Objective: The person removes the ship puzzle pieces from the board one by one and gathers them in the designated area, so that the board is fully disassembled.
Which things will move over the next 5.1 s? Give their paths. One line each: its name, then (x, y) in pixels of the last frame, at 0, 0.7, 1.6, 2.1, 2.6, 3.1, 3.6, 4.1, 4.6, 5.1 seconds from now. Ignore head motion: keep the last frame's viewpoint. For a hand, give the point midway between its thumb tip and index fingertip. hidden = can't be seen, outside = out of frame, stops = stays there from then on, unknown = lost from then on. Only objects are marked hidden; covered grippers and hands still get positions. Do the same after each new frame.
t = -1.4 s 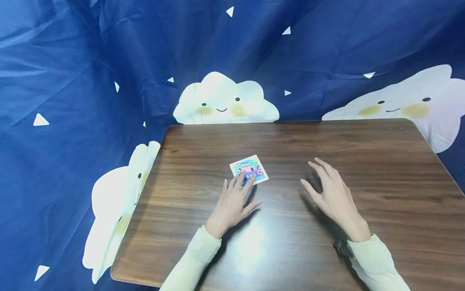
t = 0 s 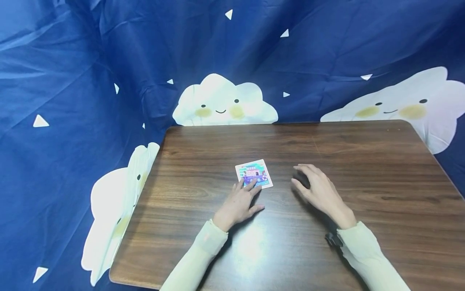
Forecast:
square ship puzzle board: (254, 175) (260, 177) (260, 178) (263, 176) stops
teal and white corner puzzle piece: (242, 170) (242, 170) (242, 170) (251, 166) (264, 156) (288, 154) (291, 156) (290, 158) (289, 158) hidden
left hand: (268, 195) (272, 201) stops
right hand: (299, 173) (275, 169) (258, 169) (261, 168) (271, 161) (292, 156) (297, 158) (297, 159) (294, 155) (278, 157)

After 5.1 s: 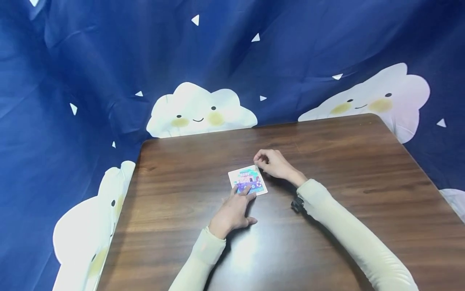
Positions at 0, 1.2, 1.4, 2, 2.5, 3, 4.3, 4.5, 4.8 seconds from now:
blue and pink edge puzzle piece: (244, 174) (244, 174) (244, 174) (245, 172) (249, 172) (254, 169) (286, 160) stops
right hand: (260, 162) (254, 171) (254, 172) (253, 172) (253, 173) (260, 167) (293, 158) stops

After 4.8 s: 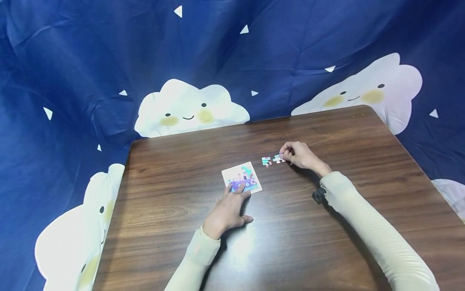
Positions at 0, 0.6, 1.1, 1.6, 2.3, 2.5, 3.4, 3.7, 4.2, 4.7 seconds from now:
right hand: (287, 155) (285, 155) (281, 149) (263, 152) (250, 167) (249, 170) (249, 175) (249, 175) (249, 168) (258, 163)

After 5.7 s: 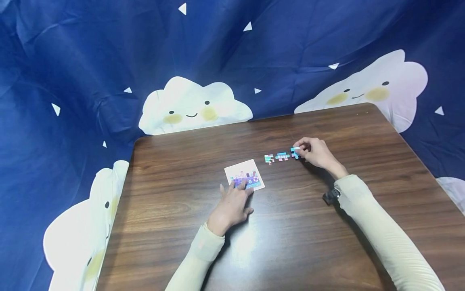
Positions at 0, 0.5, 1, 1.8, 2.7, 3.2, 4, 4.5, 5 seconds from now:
purple and teal edge puzzle piece: (235, 180) (235, 180) (235, 180) (235, 180) (235, 180) (235, 180) (236, 176) (238, 175) (251, 169)
right hand: (301, 149) (300, 152) (297, 147) (257, 158) (245, 167) (245, 169) (245, 170) (245, 169) (258, 162)

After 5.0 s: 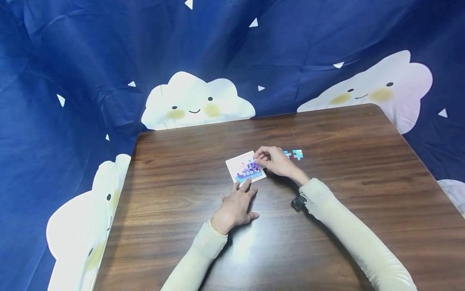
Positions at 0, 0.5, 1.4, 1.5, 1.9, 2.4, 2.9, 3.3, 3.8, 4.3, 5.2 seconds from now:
purple and teal edge puzzle piece: (254, 166) (269, 164) (273, 169) stops
right hand: (260, 160) (277, 161) (281, 168) (280, 168) (279, 165) (268, 158) (260, 158) (254, 159) stops

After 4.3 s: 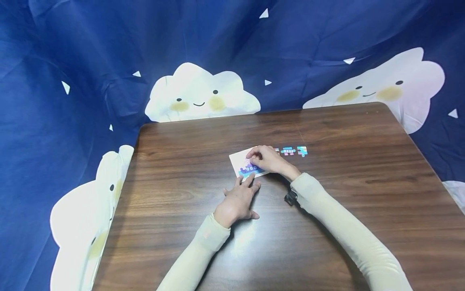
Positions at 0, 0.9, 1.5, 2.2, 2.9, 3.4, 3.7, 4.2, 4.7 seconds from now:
pink and purple center puzzle piece: (249, 163) (250, 163) (249, 162) (257, 160) (284, 159) (292, 163) stops
right hand: (255, 159) (257, 159) (257, 159) (263, 154) (290, 155) (298, 158) (298, 160) (297, 160) (292, 154)

